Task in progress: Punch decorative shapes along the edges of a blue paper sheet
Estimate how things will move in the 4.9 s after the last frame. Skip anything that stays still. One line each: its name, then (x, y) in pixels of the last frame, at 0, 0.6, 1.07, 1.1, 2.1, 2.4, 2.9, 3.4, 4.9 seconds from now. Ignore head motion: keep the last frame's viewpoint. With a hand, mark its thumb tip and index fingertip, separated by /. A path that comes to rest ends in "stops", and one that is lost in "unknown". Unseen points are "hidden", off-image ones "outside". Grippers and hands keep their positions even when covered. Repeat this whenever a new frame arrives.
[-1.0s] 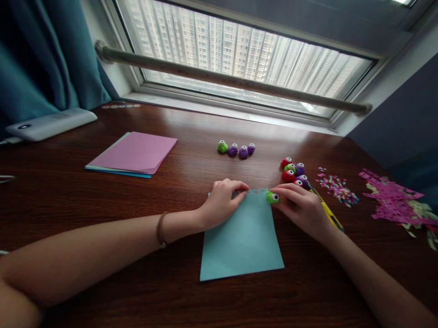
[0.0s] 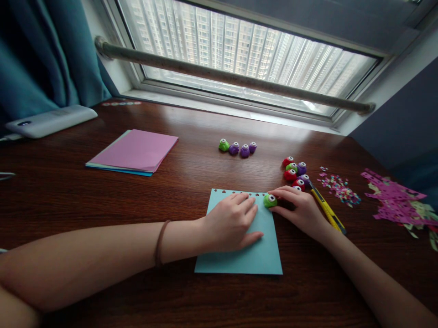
left hand: (263, 236)/(257, 212) (266, 252)/(262, 211) (266, 247)/(263, 212) (266, 247)/(263, 213) (264, 251)/(262, 229) (262, 252)/(264, 230) stops

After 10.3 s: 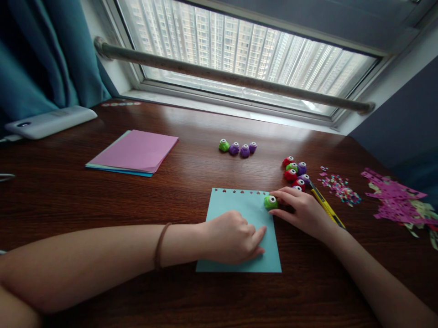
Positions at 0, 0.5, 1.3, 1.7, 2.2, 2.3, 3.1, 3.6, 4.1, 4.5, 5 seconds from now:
green craft punch: (270, 202) (270, 201) (270, 204) (267, 204) (271, 203) (272, 203) (288, 206) (285, 192) stops
left hand: (261, 253)/(265, 231) (270, 230)/(273, 211) (269, 219)/(268, 204) (267, 217)/(270, 202) (267, 218)/(274, 200) (266, 217)/(277, 197) (261, 215)/(269, 191) (262, 213)/(261, 204) (260, 211)/(265, 194) stops
right hand: (272, 210)/(269, 198) (276, 205)/(271, 191) (252, 162)/(250, 163) (251, 166)/(251, 165) (258, 159)/(253, 160) (266, 161)/(260, 162) (293, 207)/(288, 206) (289, 197)/(287, 189) (284, 204)/(284, 208) (330, 176)/(329, 178) (339, 171)/(339, 172)

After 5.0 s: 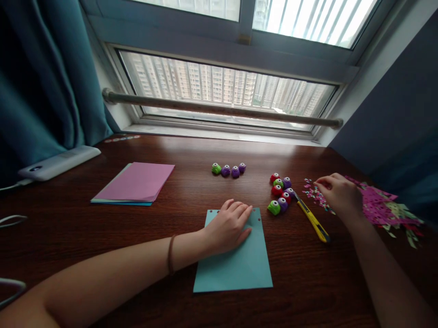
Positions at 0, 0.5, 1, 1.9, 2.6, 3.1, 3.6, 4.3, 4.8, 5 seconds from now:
purple craft punch: (235, 172) (235, 172) (240, 176) (268, 223) (265, 227) (261, 229) (260, 228) (263, 230) hidden hidden
left hand: (251, 229)/(255, 210) (250, 231)/(254, 211) (249, 231)/(253, 211) (250, 229)/(253, 209) (250, 229)/(252, 209) (250, 228)/(252, 208) (251, 230)/(256, 212) (257, 246)/(267, 224) (256, 244)/(257, 228) (256, 244)/(257, 229)
right hand: (317, 184)/(317, 185) (242, 176)/(247, 174) (241, 178)/(241, 175) (272, 227)/(267, 219) (269, 233)/(264, 222) (267, 233)/(260, 224) (266, 232)/(259, 224) (268, 212)/(265, 199) (239, 196)/(241, 186) (238, 197)/(240, 188)

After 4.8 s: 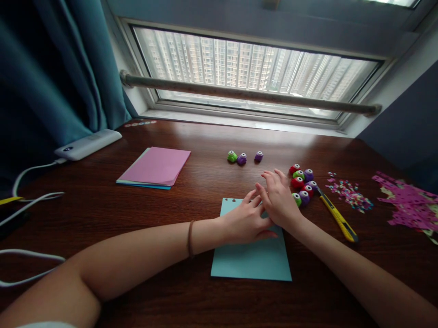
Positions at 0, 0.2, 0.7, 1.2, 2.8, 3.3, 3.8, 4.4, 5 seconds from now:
light blue paper sheet: (250, 241) (250, 241) (250, 241) (250, 241) (253, 242) (256, 237) (257, 237) (257, 239) (266, 224)
purple craft punch: hidden hidden hidden (287, 227) (301, 213) (299, 204) (296, 196) (298, 191) (298, 191)
left hand: (276, 236)/(276, 219) (276, 235)/(276, 220) (275, 235)/(276, 221) (276, 234)/(287, 218) (268, 216)/(273, 203) (265, 203)/(268, 203) (265, 203)/(268, 201) (269, 208)/(271, 207) (296, 246)/(302, 236)
right hand: (258, 185)/(260, 175) (256, 187)/(258, 178) (253, 187)/(254, 183) (280, 191)/(272, 186) (302, 217)/(297, 211) unknown

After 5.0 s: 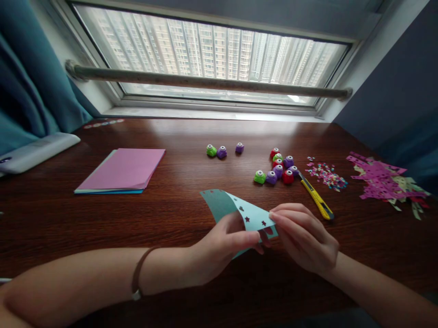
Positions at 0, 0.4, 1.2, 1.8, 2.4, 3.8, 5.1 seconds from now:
light blue paper sheet: (240, 217) (243, 216) (234, 196) (232, 208) (234, 207) (238, 207) (246, 206)
left hand: (263, 236)/(274, 224) (264, 229)/(262, 233) (265, 235)/(266, 217) (265, 233)/(266, 225) (265, 236)/(267, 230) (267, 247)/(269, 243) (262, 238)/(264, 232)
right hand: (279, 227)/(274, 218) (279, 235)/(276, 223) (270, 241)/(274, 207) (273, 243)/(284, 207) (274, 246)/(285, 209) (266, 237)/(259, 210) (284, 198)/(281, 193)

